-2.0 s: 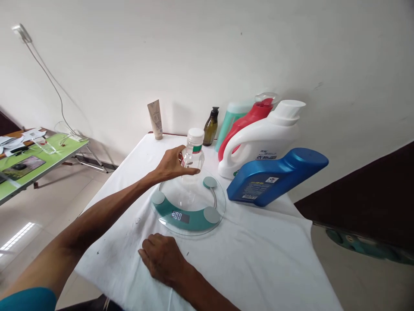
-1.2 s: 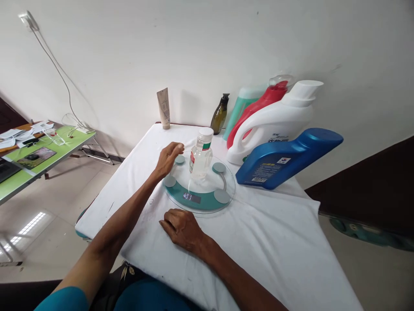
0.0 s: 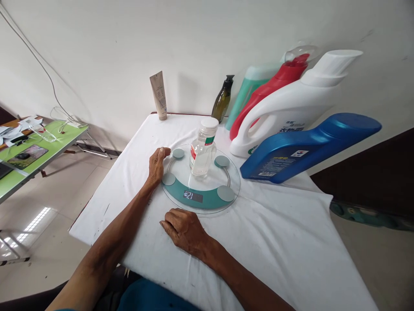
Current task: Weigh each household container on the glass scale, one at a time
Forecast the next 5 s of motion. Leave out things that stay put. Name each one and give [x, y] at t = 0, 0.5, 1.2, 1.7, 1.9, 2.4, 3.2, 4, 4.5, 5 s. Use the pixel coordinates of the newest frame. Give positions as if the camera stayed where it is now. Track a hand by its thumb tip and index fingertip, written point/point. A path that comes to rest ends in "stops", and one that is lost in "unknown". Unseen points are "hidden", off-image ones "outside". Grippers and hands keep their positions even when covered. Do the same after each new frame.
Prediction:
small clear bottle with white cap: [203, 150] [203, 150] [203, 150] [203, 150] [203, 150] [205, 146] [182, 97] [175, 100] stops
dark olive pump bottle: [222, 101] [222, 101] [222, 101] [222, 101] [222, 101] [222, 101] [222, 101] [222, 101] [224, 99] [207, 104]
left hand: [162, 147]/[171, 153] [161, 147]/[172, 154] [162, 147]/[172, 154] [167, 148]/[173, 153] [183, 156]/[183, 151] [205, 169]/[196, 140] [193, 112]/[183, 107] [186, 106]/[173, 96] [232, 105]/[225, 97] [220, 110]/[213, 102]

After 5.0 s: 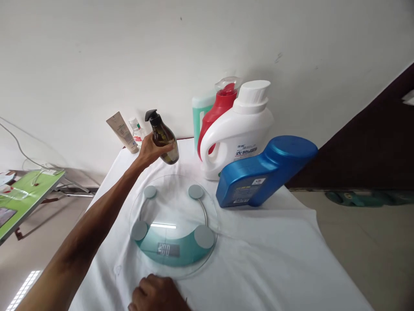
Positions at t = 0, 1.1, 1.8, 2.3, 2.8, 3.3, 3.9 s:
dark olive pump bottle: [164, 139] [162, 190] [167, 186] stops
left hand: [174, 145]/[167, 138] [147, 198]/[150, 182] [128, 190]/[137, 190] stops
right hand: [130, 304]/[140, 305] [131, 298]/[142, 309] [134, 297]/[142, 310] stops

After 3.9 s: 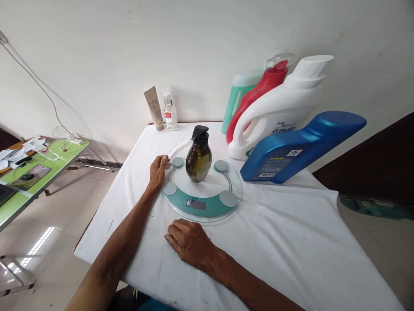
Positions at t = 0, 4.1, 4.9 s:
translucent jug of green liquid: [239, 98] [201, 104] [195, 141]
left hand: [165, 155]/[169, 159] [209, 84]/[197, 97] [181, 128]/[173, 144]

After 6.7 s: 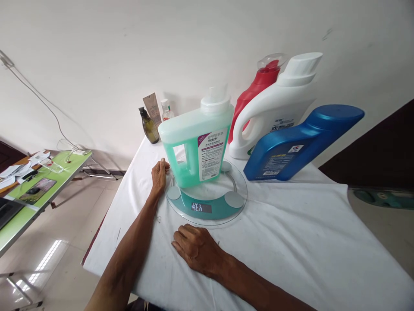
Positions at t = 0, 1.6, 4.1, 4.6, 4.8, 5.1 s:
red detergent jug: [254, 94] [254, 94] [254, 94] [253, 94] [236, 105] [203, 103]
left hand: [163, 157]/[167, 170] [159, 156]/[166, 166] [240, 100]/[231, 106] [253, 102]/[238, 115] [239, 99]/[223, 115] [204, 99]/[190, 117]

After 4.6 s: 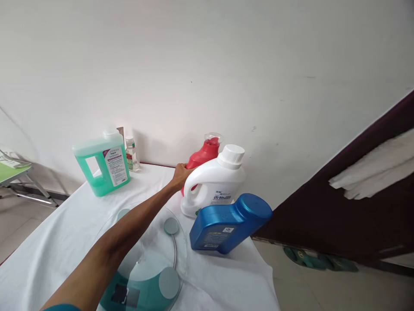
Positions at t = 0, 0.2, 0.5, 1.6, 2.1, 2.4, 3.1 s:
red detergent jug: [202, 159] [187, 164] [155, 157] [133, 212] [144, 202] stops
left hand: [201, 165]/[189, 173] [190, 161]/[176, 169] [155, 155]/[141, 166] [110, 218]/[101, 228] [99, 207]/[99, 220] [103, 208]/[100, 221] [107, 212]/[102, 222]

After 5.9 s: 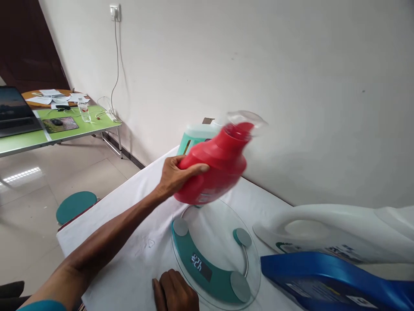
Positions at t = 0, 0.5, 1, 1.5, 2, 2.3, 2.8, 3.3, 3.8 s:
red detergent jug: [212, 167] [183, 161] [185, 160] [188, 159] stops
white detergent jug: [336, 232] [336, 232] [336, 232] [336, 232] [341, 229] [344, 229] [290, 187] [232, 205] [229, 198]
left hand: [208, 168]/[191, 175] [180, 156]/[164, 165] [179, 152]/[166, 162] [203, 157]/[188, 144] [364, 232]/[320, 216] [371, 229]/[332, 223] [327, 193]/[279, 187] [253, 209]/[217, 205] unknown

